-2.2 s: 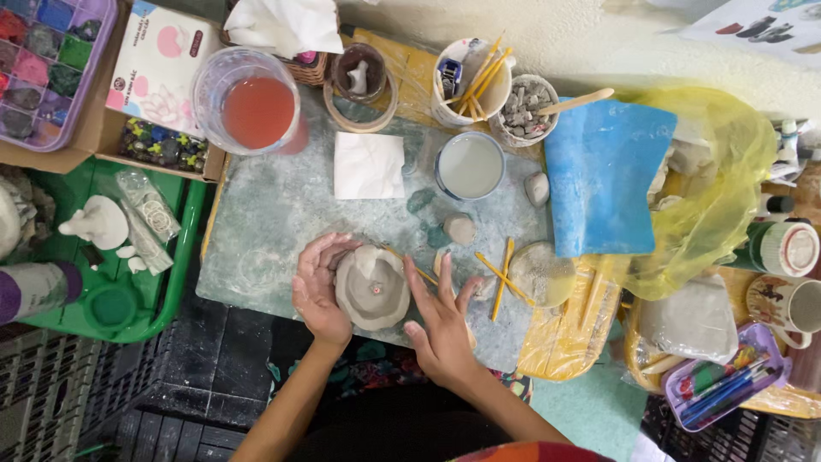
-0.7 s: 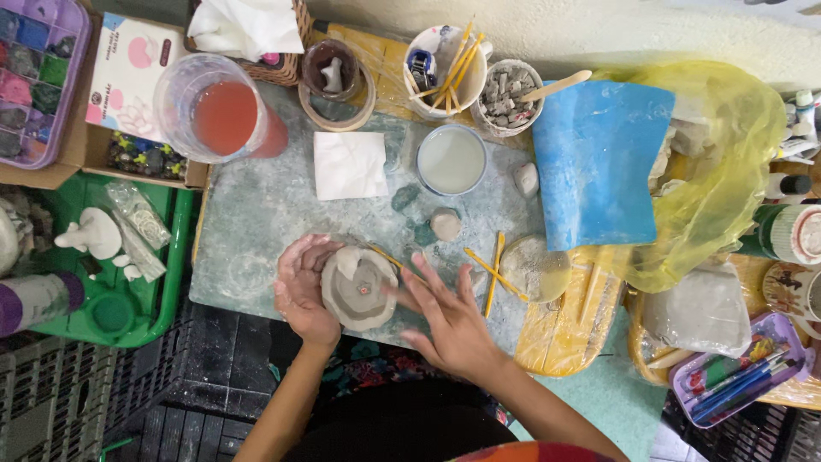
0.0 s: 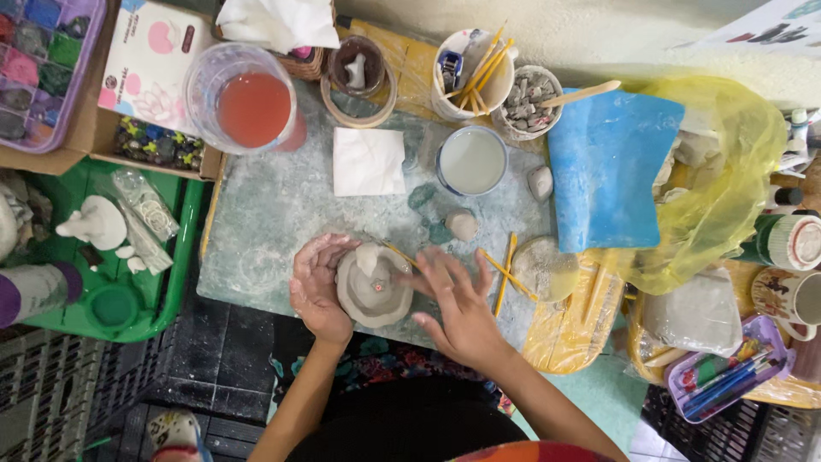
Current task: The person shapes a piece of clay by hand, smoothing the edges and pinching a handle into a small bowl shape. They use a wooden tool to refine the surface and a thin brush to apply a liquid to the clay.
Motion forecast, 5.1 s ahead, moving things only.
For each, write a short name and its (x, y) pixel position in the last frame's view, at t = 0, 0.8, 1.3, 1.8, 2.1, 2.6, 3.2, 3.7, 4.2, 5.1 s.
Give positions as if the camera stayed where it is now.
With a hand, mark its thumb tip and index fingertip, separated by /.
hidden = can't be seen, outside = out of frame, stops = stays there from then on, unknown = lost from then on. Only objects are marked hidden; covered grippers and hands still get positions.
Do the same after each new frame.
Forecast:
small grey clay bowl with pinched handle: (375, 286) (372, 281) (366, 287) (361, 286) (359, 289) (357, 285) (366, 281) stops
left hand: (293, 278)/(328, 238) (269, 265)/(310, 216) (295, 288)/(330, 238) (286, 294)/(321, 238) (284, 297)/(317, 239) (273, 297)/(313, 238) (264, 292)/(307, 236) (259, 298)/(294, 240) (253, 304)/(290, 243) (245, 270)/(319, 219)
right hand: (409, 320)/(417, 264) (425, 291)/(432, 256) (401, 315)/(418, 270) (417, 317)/(428, 274) (469, 226)/(465, 196) (414, 286)/(426, 278) (339, 354)/(339, 277) (316, 368)/(329, 270) (307, 362)/(337, 262) (337, 376)/(348, 289)

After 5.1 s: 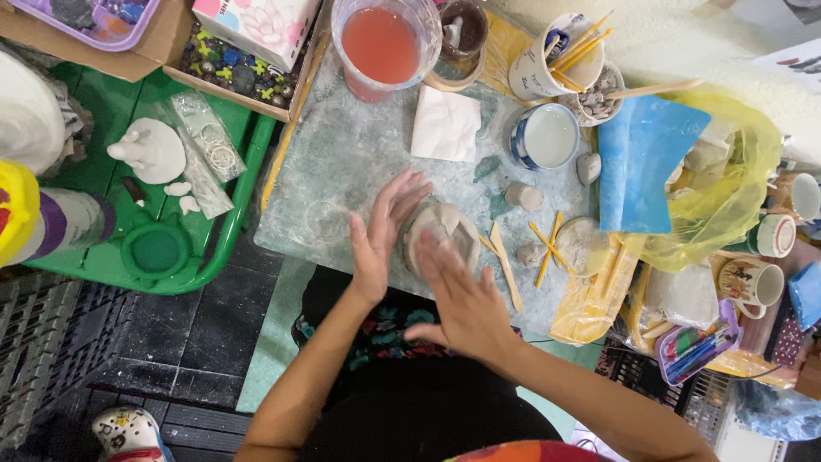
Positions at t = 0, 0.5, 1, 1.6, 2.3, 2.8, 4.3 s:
small grey clay bowl with pinched handle: (440, 243) (440, 246) (443, 248) (452, 246) (446, 249) (451, 245) (467, 243)
left hand: (350, 213)/(410, 173) (369, 258)/(398, 198) (371, 265)/(390, 200) (390, 267)/(403, 202) (467, 298)/(453, 238) (459, 294)/(453, 233) (434, 282)/(409, 213)
right hand: (401, 331)/(424, 246) (400, 333)/(409, 260) (424, 336)/(427, 279) (413, 339)/(424, 279) (451, 323)/(462, 276) (447, 334)/(454, 281) (430, 290)/(455, 241)

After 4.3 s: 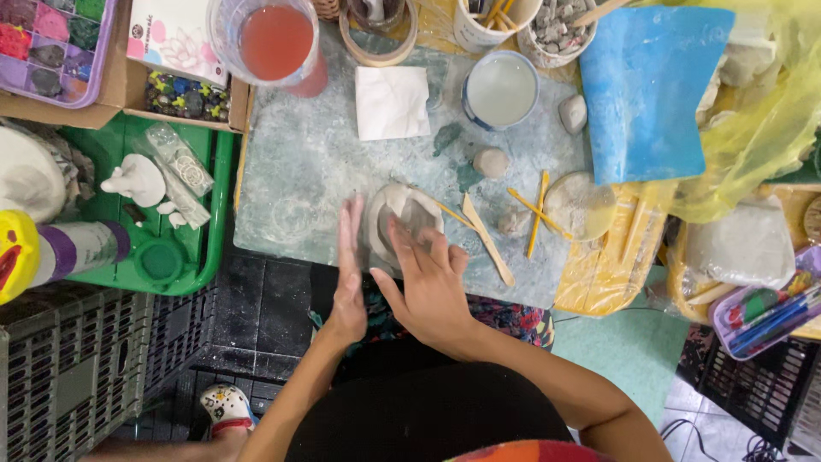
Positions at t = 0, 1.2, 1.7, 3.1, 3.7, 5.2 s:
left hand: (350, 272)/(341, 204) (370, 278)/(342, 213) (369, 276)/(339, 213) (405, 263)/(347, 202) (364, 244)/(346, 189) (358, 246)/(338, 193)
right hand: (374, 278)/(394, 225) (417, 288)/(421, 255) (421, 282)/(423, 239) (444, 251)/(445, 197) (421, 278)/(427, 224) (418, 295)/(439, 234)

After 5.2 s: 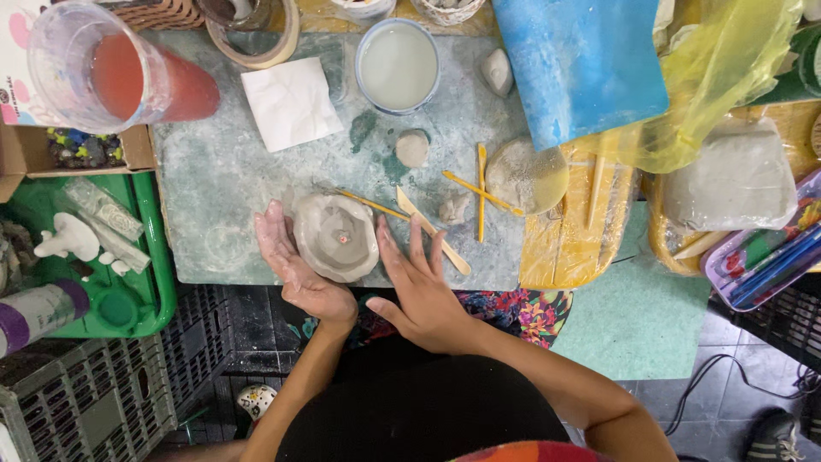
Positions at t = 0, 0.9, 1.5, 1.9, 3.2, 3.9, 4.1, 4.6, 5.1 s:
left hand: (284, 269)/(258, 215) (378, 260)/(279, 244) (370, 274)/(284, 244) (375, 258)/(280, 237) (273, 253)/(249, 194) (265, 242)/(261, 188) (262, 237)/(268, 184) (254, 241)/(255, 186) (259, 234)/(270, 180)
right hand: (371, 302)/(383, 234) (412, 277)/(404, 233) (393, 313)/(381, 252) (427, 232)/(416, 174) (373, 266)/(374, 204) (367, 214)/(351, 182) (350, 210)/(334, 182) (362, 198)/(342, 180) (374, 204)/(353, 186)

